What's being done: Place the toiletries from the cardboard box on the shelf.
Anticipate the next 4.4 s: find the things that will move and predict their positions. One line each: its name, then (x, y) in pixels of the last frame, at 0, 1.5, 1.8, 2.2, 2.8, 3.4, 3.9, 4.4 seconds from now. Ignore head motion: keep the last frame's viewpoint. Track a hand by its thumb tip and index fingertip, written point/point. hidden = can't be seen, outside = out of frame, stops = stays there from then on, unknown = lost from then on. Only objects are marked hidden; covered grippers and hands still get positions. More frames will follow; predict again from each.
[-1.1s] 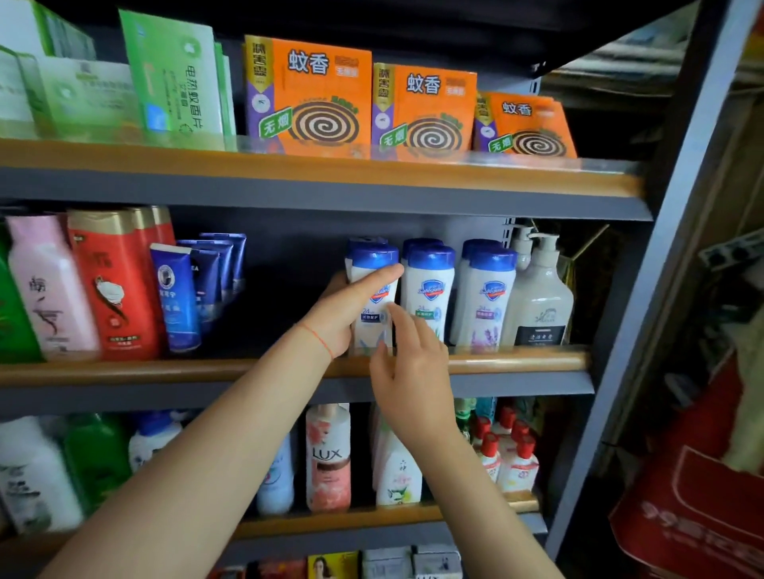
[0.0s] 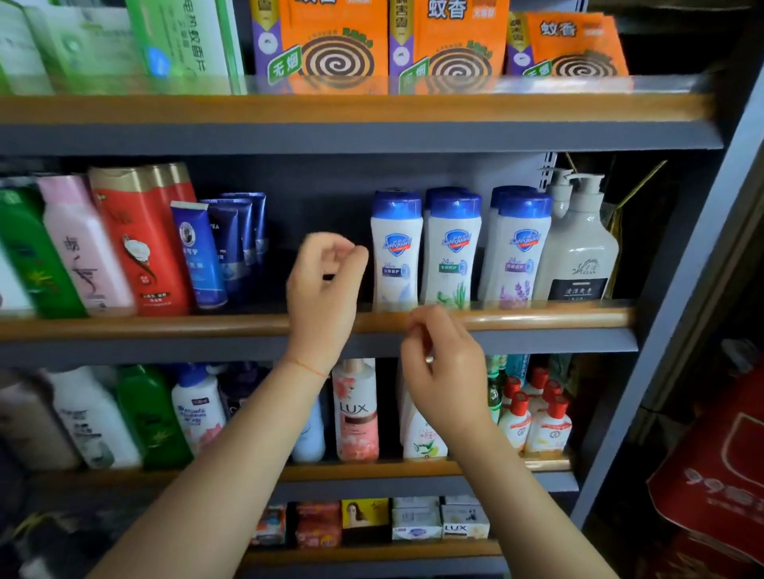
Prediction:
left hand: (364, 249)/(357, 249) (355, 384)/(351, 373) (355, 387)/(351, 374) (353, 389)/(353, 377) (431, 421)/(426, 393) (410, 377)/(438, 383) (406, 377)/(433, 381) (410, 369)/(435, 374)
right hand: (418, 330)/(408, 326) (366, 384)/(365, 375) (363, 386)/(365, 376) (363, 396)/(360, 388) (443, 424)/(450, 399) (446, 381)/(430, 379) (447, 377)/(435, 375) (441, 363)/(425, 363)

